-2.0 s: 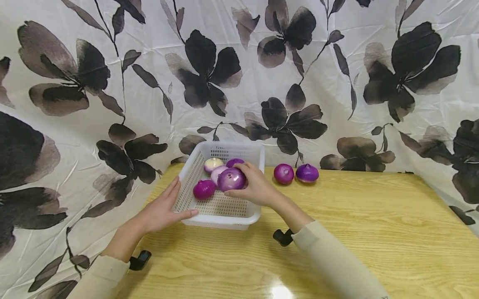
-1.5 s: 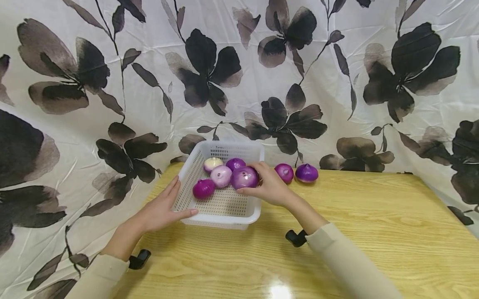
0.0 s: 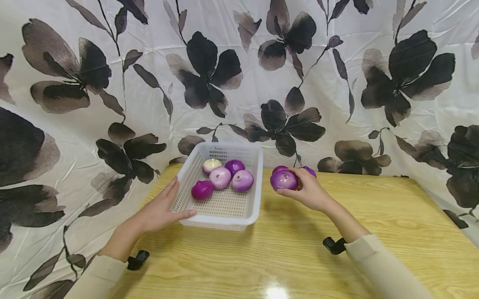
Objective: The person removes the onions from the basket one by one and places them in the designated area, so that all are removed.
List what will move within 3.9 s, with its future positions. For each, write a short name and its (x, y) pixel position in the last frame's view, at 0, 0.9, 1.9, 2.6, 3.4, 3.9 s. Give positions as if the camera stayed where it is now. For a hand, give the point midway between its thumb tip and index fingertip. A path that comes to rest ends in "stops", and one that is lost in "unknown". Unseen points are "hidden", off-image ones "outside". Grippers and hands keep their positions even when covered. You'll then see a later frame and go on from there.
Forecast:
large glossy purple onion: (284, 181) (315, 183) (330, 178) stops
right hand: (274, 180) (306, 182) (321, 177) stops

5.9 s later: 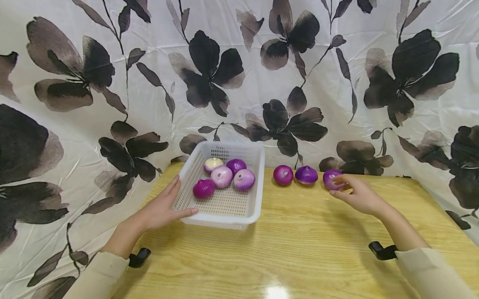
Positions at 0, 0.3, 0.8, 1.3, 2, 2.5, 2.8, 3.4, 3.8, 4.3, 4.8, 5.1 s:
white and violet onion: (244, 179) (244, 179) (244, 179) (244, 179) (244, 179) (244, 179) (243, 180) (243, 181) (242, 183) (240, 181) (238, 168) (243, 167)
right hand: (322, 186) (310, 190) (289, 189) (269, 183) (247, 175) (238, 176) (235, 175) (233, 178) (234, 184) (232, 184) (231, 167) (235, 166)

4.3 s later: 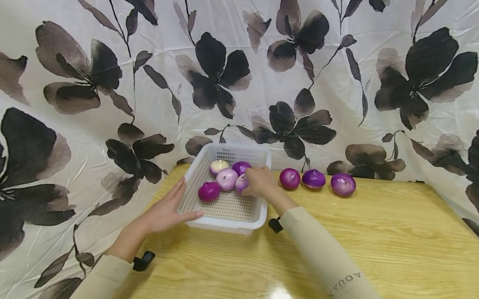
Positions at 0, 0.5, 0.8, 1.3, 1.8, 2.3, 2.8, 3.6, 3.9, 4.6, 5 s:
white and violet onion: (245, 184) (244, 170) (248, 170) (258, 173) (272, 178) (286, 184) (292, 194) (293, 199) stops
right hand: (237, 186) (237, 170) (240, 169) (249, 173) (263, 177) (275, 183) (282, 193) (284, 197) (284, 196) (287, 196) (289, 197)

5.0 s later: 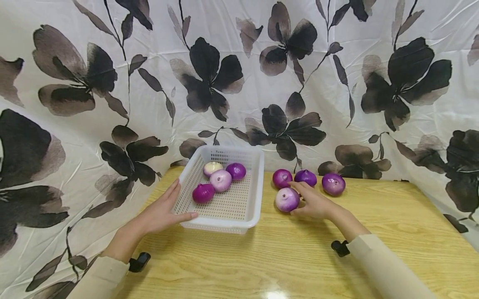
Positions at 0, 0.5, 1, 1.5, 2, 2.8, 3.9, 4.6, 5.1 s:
right hand: (282, 197) (286, 195) (283, 195) (264, 196) (241, 194) (210, 165) (198, 191) (193, 194) (193, 195)

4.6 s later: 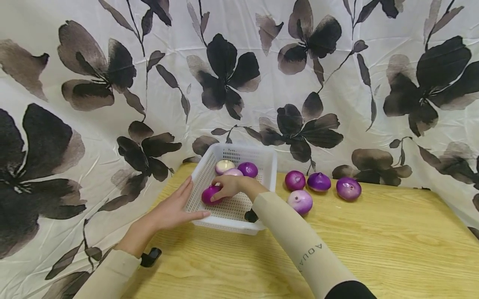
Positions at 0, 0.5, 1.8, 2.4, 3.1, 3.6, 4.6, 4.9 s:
deep magenta onion: (212, 195) (214, 195) (233, 179) (260, 185) (295, 191) (314, 194) (330, 198) (330, 200)
right hand: (205, 192) (205, 193) (225, 177) (251, 182) (285, 188) (305, 190) (321, 195) (320, 197)

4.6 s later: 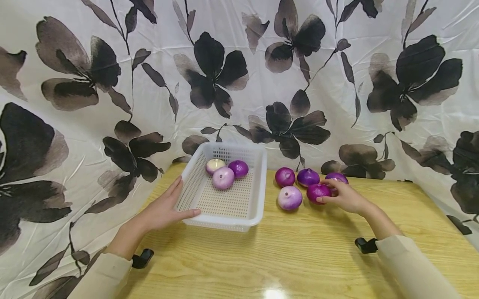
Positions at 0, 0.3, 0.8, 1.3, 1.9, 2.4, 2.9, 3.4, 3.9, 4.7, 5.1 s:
right hand: (310, 191) (309, 193) (307, 194) (309, 194) (310, 194) (310, 194) (310, 194) (312, 193) (316, 193) (306, 191) (291, 188)

